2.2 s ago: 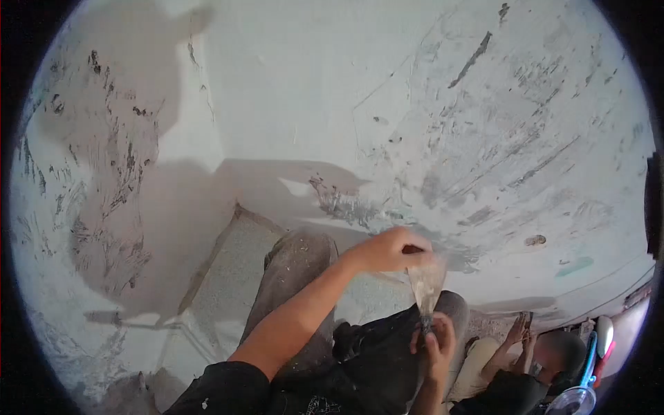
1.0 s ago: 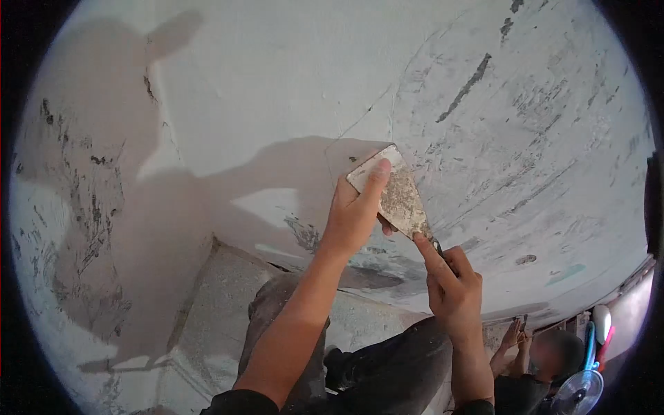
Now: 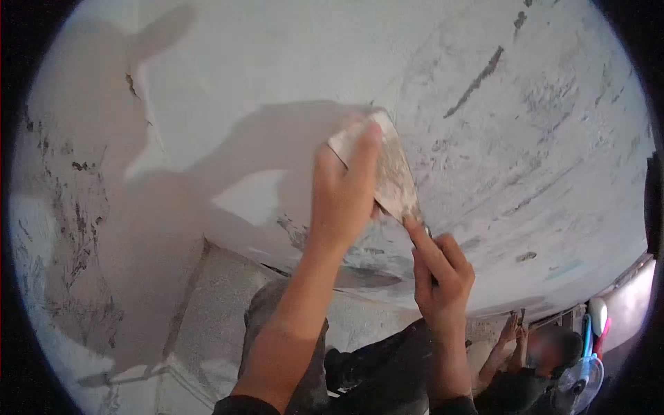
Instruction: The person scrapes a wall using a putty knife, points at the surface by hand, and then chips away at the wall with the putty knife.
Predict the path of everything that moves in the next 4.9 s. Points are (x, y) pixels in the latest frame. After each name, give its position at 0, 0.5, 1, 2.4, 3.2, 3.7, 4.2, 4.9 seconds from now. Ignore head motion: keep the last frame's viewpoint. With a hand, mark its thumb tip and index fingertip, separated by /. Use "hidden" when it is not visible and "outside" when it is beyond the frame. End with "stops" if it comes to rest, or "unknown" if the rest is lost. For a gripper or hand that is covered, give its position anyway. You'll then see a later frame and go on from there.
metal putty knife with black handle: (396, 189) (396, 199) (397, 184) (390, 174) (422, 207) (423, 202) (420, 203) (422, 195)
left hand: (374, 122)/(386, 147) (374, 136)/(382, 151) (379, 121)/(386, 140) (367, 103)/(370, 109) (407, 153)/(421, 168) (408, 149)/(422, 159) (402, 148)/(414, 152) (403, 130)/(420, 152)
right hand: (418, 256)/(411, 217) (412, 266)/(410, 231) (412, 253)/(409, 217) (411, 242)/(406, 201) (413, 265)/(434, 221) (416, 258)/(437, 215) (409, 264)/(433, 218) (409, 261)/(434, 211)

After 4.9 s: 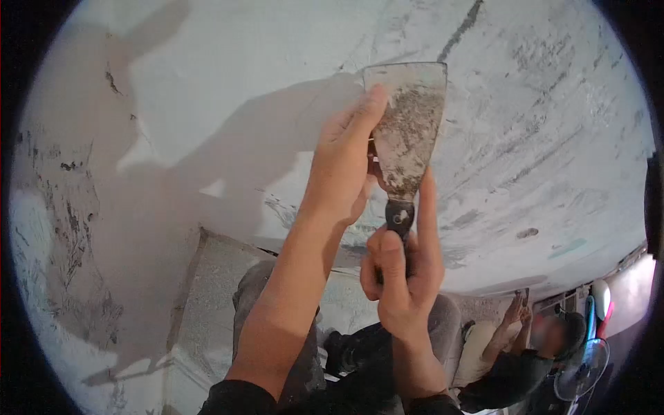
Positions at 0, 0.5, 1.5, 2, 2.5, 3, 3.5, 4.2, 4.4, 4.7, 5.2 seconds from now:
metal putty knife with black handle: (403, 162) (400, 162) (442, 211) (415, 270) (425, 228) (398, 157) (397, 155) (395, 205) (391, 202) (386, 177) (383, 154)
left hand: (376, 92)/(400, 117) (375, 94)/(401, 117) (325, 98)/(343, 94) (359, 130)/(363, 72) (349, 117)/(354, 81) (350, 174)/(387, 98) (349, 172)/(384, 91) (356, 157)/(362, 118) (369, 174)/(374, 150) (377, 114)/(394, 129) (362, 87)/(385, 107)
right hand: (391, 235)/(419, 180) (389, 234)/(417, 180) (425, 273)/(454, 225) (420, 302)/(436, 275) (423, 280)/(436, 237) (393, 225)/(409, 176) (382, 222)/(405, 171) (394, 273)/(404, 222) (383, 272)/(416, 215) (370, 247)/(397, 194) (366, 223)/(395, 175)

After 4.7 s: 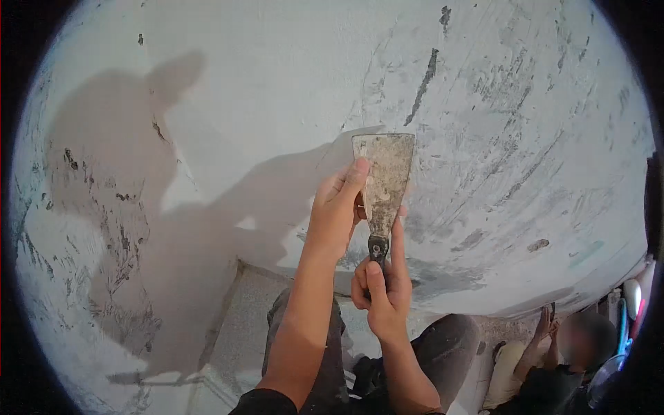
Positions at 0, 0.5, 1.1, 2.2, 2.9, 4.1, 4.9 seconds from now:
metal putty knife with black handle: (382, 207) (378, 190) (379, 196) (380, 198) (382, 189) (469, 309) (463, 311)
left hand: (368, 161)/(387, 169) (355, 142)/(379, 153) (365, 144)/(385, 155) (354, 133)/(378, 153) (361, 124)/(372, 147) (306, 359)/(327, 345) (341, 367)/(357, 348)
right hand: (372, 263)/(396, 221) (367, 244)/(392, 206) (370, 248)/(396, 209) (373, 254)/(390, 218) (371, 246)/(393, 208) (464, 340)/(478, 320) (462, 342)/(476, 323)

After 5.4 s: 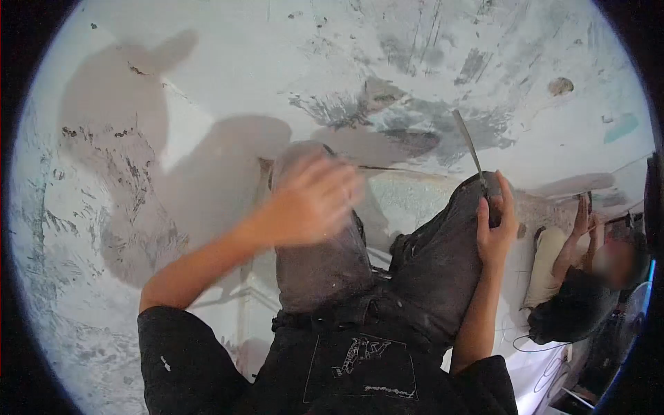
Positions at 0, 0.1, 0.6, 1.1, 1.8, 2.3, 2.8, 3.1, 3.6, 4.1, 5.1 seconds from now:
metal putty knife with black handle: (477, 166) (477, 164) (474, 163) (469, 159) (473, 169) (461, 168) (470, 164) (479, 126) (380, 68) (373, 27) (384, 56)
left hand: (346, 220)/(355, 191) (344, 281)/(364, 265) (336, 271)/(353, 245) (279, 137)/(268, 136) (398, 270)/(402, 263) (362, 257)/(353, 248) (415, 206)/(415, 183) (445, 63)/(460, 71) (316, 34)/(335, 34) (316, 27)/(326, 17) (312, 34)/(318, 14)
right hand: (485, 200)/(499, 174) (485, 197)/(500, 171) (484, 201)/(498, 173) (485, 203)/(500, 174) (483, 208)/(498, 179) (475, 206)/(489, 175) (483, 205)/(499, 176) (479, 190)/(510, 156) (407, 113)/(419, 78) (386, 64)/(396, 34) (389, 93)/(407, 62)

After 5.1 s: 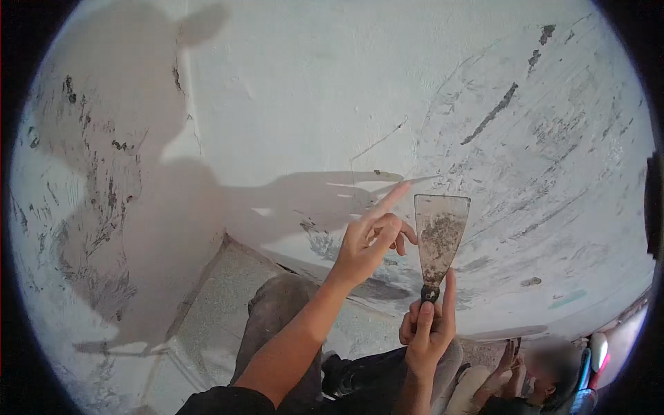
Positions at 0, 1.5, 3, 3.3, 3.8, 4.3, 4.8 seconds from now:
metal putty knife with black handle: (436, 261) (437, 238) (438, 241) (426, 210) (436, 225) (441, 242) (430, 259)
left hand: (399, 219)/(403, 186) (354, 194)/(355, 166) (345, 191)/(345, 165) (347, 192)/(346, 164) (335, 188)/(336, 162) (325, 185)/(327, 161) (341, 188)/(358, 173)
right hand: (430, 300)/(448, 271) (428, 285)/(447, 252) (431, 286)/(448, 254) (416, 266)/(444, 226) (426, 276)/(446, 238) (426, 290)/(447, 255) (426, 304)/(446, 272)

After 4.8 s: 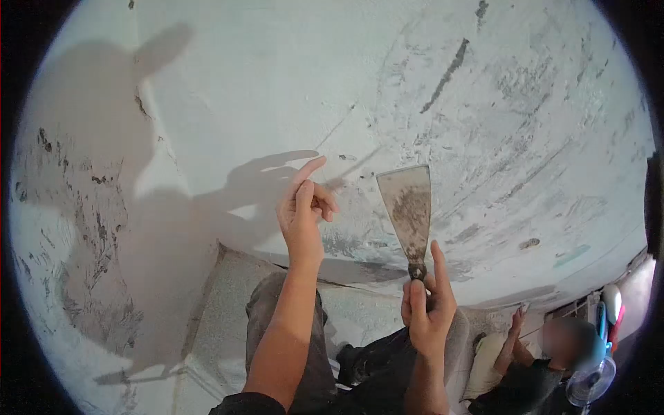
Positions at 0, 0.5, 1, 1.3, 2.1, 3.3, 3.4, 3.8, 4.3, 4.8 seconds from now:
metal putty knife with black handle: (412, 237) (421, 261) (439, 247) (467, 217) (440, 160) (453, 160) (394, 155) (417, 148) (409, 133) (425, 139)
left hand: (307, 179)/(323, 162) (390, 227)/(393, 211) (391, 223)/(386, 229) (361, 195)/(367, 209) (313, 179)/(343, 202) (313, 178)/(339, 201) (312, 177)/(338, 199) (308, 177)/(334, 199) stops
right hand: (415, 283)/(432, 247) (429, 304)/(445, 267) (519, 265)/(522, 228) (575, 270)/(529, 293) (522, 192)/(514, 240) (571, 200)/(541, 227) (488, 137)/(480, 180) (517, 176)/(529, 219) (547, 135)/(521, 196) (485, 172)/(525, 200)

